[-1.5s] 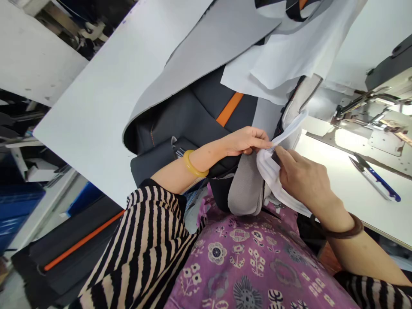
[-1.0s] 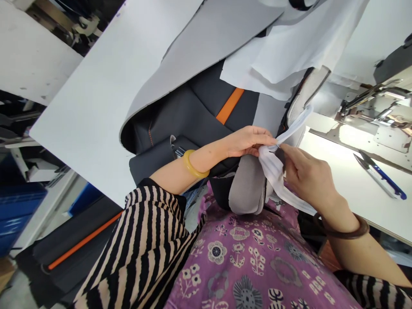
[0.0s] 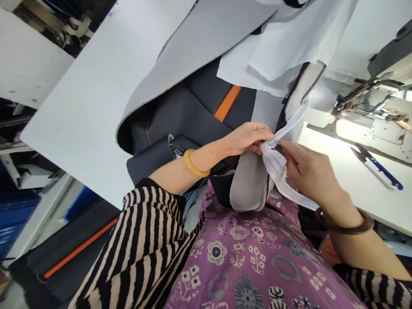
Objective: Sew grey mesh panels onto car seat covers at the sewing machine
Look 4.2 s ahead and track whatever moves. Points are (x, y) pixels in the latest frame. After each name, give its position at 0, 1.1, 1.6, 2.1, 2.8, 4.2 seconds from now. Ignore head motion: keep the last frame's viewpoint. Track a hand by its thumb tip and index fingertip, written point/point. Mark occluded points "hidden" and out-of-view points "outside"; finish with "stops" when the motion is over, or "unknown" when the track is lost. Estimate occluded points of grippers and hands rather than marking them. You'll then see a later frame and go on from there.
white zipper tape: (274, 165) (274, 164) (274, 167) (275, 169) (278, 170) (295, 174)
left hand: (274, 137)/(269, 140) (277, 137)/(271, 140) (279, 141)/(276, 142) (296, 136)/(277, 138) (309, 144)/(277, 138) (301, 145)/(289, 146)
right hand: (287, 155)/(273, 145) (274, 143)/(279, 155) (280, 149)/(288, 162) (279, 151)/(288, 163) (290, 156)/(287, 163) (303, 153)/(302, 159)

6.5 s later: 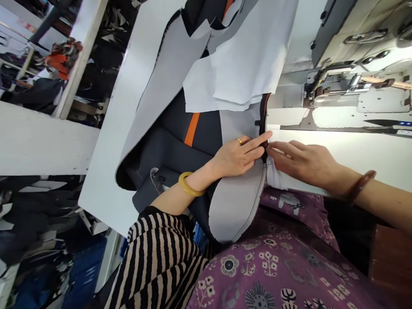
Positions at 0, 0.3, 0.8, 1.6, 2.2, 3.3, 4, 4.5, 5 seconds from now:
black and grey car seat cover with orange stripe: (189, 143) (189, 142) (217, 112) (218, 107) (219, 107) (219, 107) (220, 106) (228, 102) (224, 107)
white zipper tape: (273, 175) (273, 179) (317, 167) (320, 163) (321, 158) (332, 168) (330, 164) (342, 164) (328, 165)
left hand: (253, 154)/(261, 150) (259, 145)/(263, 143) (295, 104)/(295, 114) (299, 100)/(296, 111) (271, 125)/(296, 121) (291, 116)/(286, 128) (293, 115)/(286, 128) (319, 101)/(317, 111) (312, 101)/(309, 109)
right hand: (278, 157)/(268, 154) (277, 155)/(268, 156) (321, 118)/(305, 122) (318, 114)/(308, 116) (334, 115)/(317, 111) (324, 114)/(320, 116) (326, 107)/(319, 112) (331, 112)/(322, 115) (321, 113)/(318, 115)

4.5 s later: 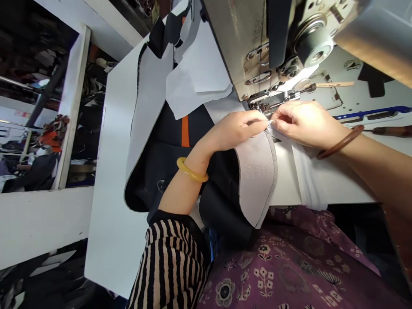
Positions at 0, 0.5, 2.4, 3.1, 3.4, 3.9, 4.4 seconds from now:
white zipper tape: (305, 170) (298, 170) (299, 160) (302, 163) (300, 164) (299, 162) (303, 163)
blue-handled thread snips: (367, 115) (367, 115) (339, 115) (286, 124) (280, 125) stops
left hand: (259, 123)/(265, 128) (260, 118)/(261, 124) (261, 114)/(263, 123) stops
right hand: (280, 123)/(275, 126) (273, 126)/(273, 125) (359, 120)/(351, 108) (292, 128)/(311, 130) (288, 129)/(307, 129) (285, 129)/(307, 129) (283, 125)/(306, 127)

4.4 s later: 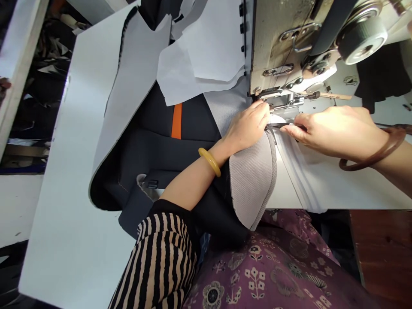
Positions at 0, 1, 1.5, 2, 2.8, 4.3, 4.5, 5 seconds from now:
white zipper tape: (299, 168) (300, 172) (295, 163) (305, 184) (280, 184) (287, 188) stops
blue-handled thread snips: (282, 125) (282, 125) (327, 124) (346, 132) stops
left hand: (266, 114)/(266, 122) (264, 113)/(265, 120) (265, 112)/(266, 119) (264, 149)/(267, 140) (259, 139)/(261, 149) (254, 138)/(270, 125) (255, 140)/(270, 128) (257, 136)/(258, 137)
right hand: (284, 128)/(303, 133) (285, 129)/(300, 128) (321, 128)/(333, 129) (279, 131)/(273, 122) (278, 152)/(264, 143) (263, 142)/(263, 145) (263, 147)/(267, 148) (265, 146)/(269, 146)

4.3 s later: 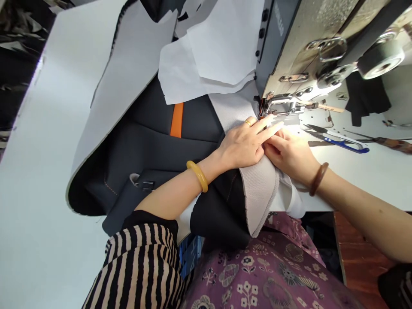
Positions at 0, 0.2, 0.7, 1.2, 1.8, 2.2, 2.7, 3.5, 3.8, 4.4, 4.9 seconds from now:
black and grey car seat cover with orange stripe: (177, 136) (177, 135) (177, 135) (177, 131) (177, 128) (176, 131) (179, 132) (186, 134) (182, 132) stops
white zipper tape: (288, 191) (289, 192) (288, 190) (292, 183) (294, 182) (292, 173) (297, 189) (282, 172) (285, 185) (292, 177) (289, 176)
left hand: (258, 141)/(273, 129) (259, 143)/(272, 132) (261, 139)/(260, 140) (262, 128)/(261, 132) (261, 119)/(261, 123) (270, 171)/(266, 168) (247, 170)/(271, 165) (258, 171)/(274, 165) (256, 175)/(270, 167) (256, 160)/(269, 150) (260, 148)/(269, 143)
right hand: (266, 145)/(264, 148) (266, 150)/(268, 152) (267, 149)/(269, 150) (268, 138)/(271, 140) (268, 128)/(270, 128) (278, 142)/(264, 126) (295, 163)/(283, 153) (285, 187)/(278, 186) (279, 155)/(279, 155) (285, 147)/(285, 146) (283, 156)/(283, 153)

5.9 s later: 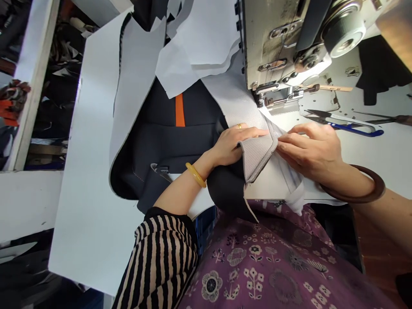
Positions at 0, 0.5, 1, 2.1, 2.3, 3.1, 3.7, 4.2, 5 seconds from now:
black and grey car seat cover with orange stripe: (181, 125) (179, 129) (179, 129) (176, 126) (177, 121) (179, 115) stops
white zipper tape: (289, 175) (291, 185) (293, 174) (282, 178) (281, 177) (290, 177) (279, 163) (275, 158) (280, 162)
blue-handled thread snips: (345, 123) (345, 123) (345, 123) (345, 123) (345, 123) (337, 117) (305, 139) (297, 136) (284, 140)
left hand: (255, 142)/(264, 139) (257, 146)/(266, 142) (260, 159)/(265, 147) (256, 140)/(260, 138) (255, 131)/(257, 134) (277, 163)/(292, 153) (281, 173)/(280, 170) (278, 174)/(279, 172) (277, 174)/(280, 173)
right hand: (280, 143)/(277, 152) (272, 157)/(276, 164) (281, 144)/(284, 140) (269, 151)/(263, 142) (266, 144)/(262, 135) (335, 122)/(345, 113) (310, 141)/(323, 141) (295, 141)/(324, 138) (283, 145)/(311, 138)

